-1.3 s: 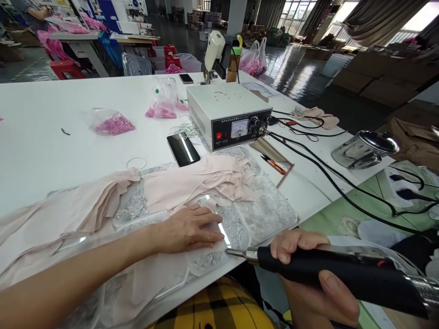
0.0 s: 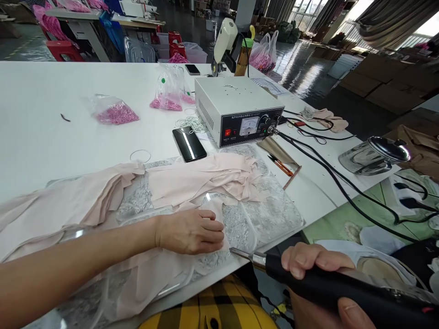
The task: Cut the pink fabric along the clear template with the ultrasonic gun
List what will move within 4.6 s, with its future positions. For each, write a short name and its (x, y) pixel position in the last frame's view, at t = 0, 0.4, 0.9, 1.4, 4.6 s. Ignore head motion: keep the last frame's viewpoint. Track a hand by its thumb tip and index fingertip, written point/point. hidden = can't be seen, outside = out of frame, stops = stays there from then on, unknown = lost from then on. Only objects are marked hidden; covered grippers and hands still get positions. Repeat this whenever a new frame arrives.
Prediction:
black ultrasonic gun: (350, 291) (350, 293) (349, 294) (348, 294) (380, 315)
left hand: (220, 245)/(218, 247) (220, 246)/(221, 248) (219, 246)/(220, 248) (218, 245)/(220, 249) (218, 251)/(227, 251)
right hand: (349, 302)/(323, 266) (349, 303)/(321, 268) (353, 305)/(325, 268) (348, 303)/(325, 272) (333, 301)/(322, 283)

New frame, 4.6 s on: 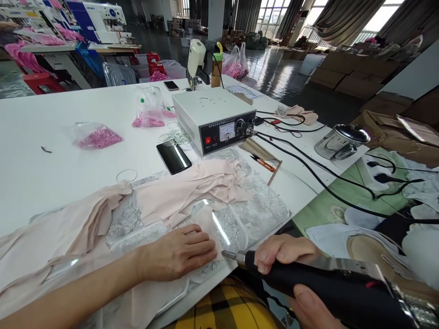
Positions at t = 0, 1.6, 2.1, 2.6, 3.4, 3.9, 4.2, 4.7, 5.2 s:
black ultrasonic gun: (329, 283) hidden (305, 261) (306, 264) (307, 269) (300, 255) (297, 248) (321, 276) (329, 279)
pale pink fabric piece: (158, 289) (159, 284) (159, 285) (160, 284) (158, 286) (158, 286) (159, 285) (161, 301) (173, 277)
left hand: (208, 257)/(218, 256) (207, 253)/(218, 248) (206, 252)/(217, 248) (205, 252)/(217, 249) (208, 253)/(216, 245) (207, 253)/(216, 244) (206, 253)/(215, 244) (205, 259)/(219, 251) (210, 241)/(221, 224)

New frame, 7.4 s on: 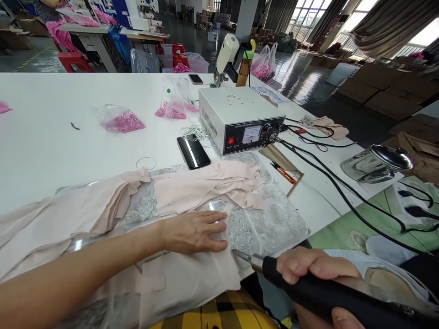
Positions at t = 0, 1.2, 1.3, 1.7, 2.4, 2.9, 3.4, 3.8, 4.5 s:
black ultrasonic gun: (343, 295) (331, 266) (332, 266) (338, 261) (327, 246) (327, 233) (338, 227) (339, 225) (339, 238)
pale pink fabric piece: (178, 274) (181, 272) (182, 271) (182, 269) (181, 269) (182, 268) (188, 261) stops
right hand: (339, 301)/(318, 273) (307, 259)/(297, 243) (306, 259)/(296, 241) (302, 250)/(292, 236) (296, 240)/(288, 227) (290, 219)/(288, 209) (292, 215)/(288, 204) (291, 213)/(287, 202) (299, 228)/(291, 215)

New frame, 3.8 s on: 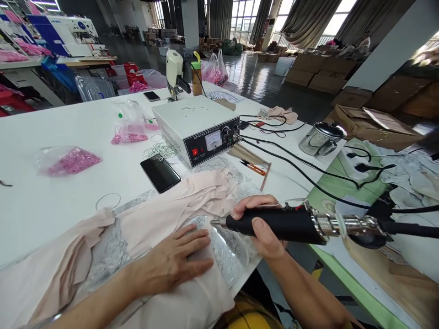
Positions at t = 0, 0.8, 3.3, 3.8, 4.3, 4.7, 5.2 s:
black ultrasonic gun: (288, 224) (292, 237) outside stops
pale pink fabric piece: (175, 300) (175, 301) (183, 312) outside outside outside outside
left hand: (202, 268)/(212, 264) (202, 268)/(211, 265) (163, 307)/(163, 308) outside outside outside outside
right hand: (254, 219)/(249, 208) (262, 234)/(253, 222) unknown

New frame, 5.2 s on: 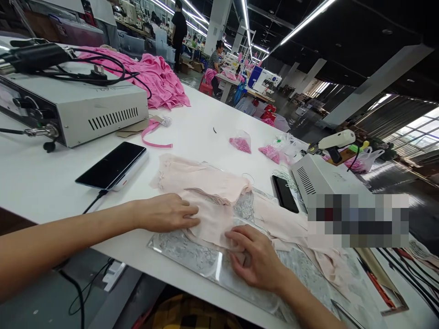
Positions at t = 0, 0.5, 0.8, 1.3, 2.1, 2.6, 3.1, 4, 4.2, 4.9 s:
pale pink fabric piece: (206, 221) (208, 226) (207, 222) (207, 224) (201, 180) (190, 169) stops
pale pink fabric piece: (292, 227) (292, 227) (292, 227) (292, 227) (292, 227) (283, 222) (277, 217) (257, 234) (246, 249) (243, 254)
right hand: (233, 250)/(224, 238) (257, 257)/(241, 247) (251, 254)/(238, 250) (246, 262)/(236, 258) (245, 170)/(246, 165) (322, 230)/(318, 226) (348, 280)/(337, 269) (313, 268)/(305, 259) (328, 299)/(315, 280) outside/(357, 325)

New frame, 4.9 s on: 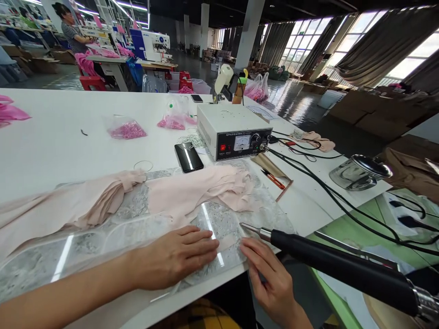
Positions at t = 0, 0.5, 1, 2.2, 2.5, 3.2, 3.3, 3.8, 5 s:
black ultrasonic gun: (350, 268) (350, 268) (350, 268) (331, 246) (328, 244) (324, 239) (324, 239) (321, 235) (321, 235)
pale pink fabric piece: (161, 256) (152, 269) (138, 290) (133, 301) (133, 302) (131, 303) stops
right hand: (254, 260)/(239, 248) (254, 262)/(242, 250) (289, 265)/(296, 243) (302, 242)/(296, 227) (296, 238)/(292, 227) (289, 235)/(287, 224) (289, 235)/(287, 224) (285, 232)/(283, 222) (286, 232)/(283, 222)

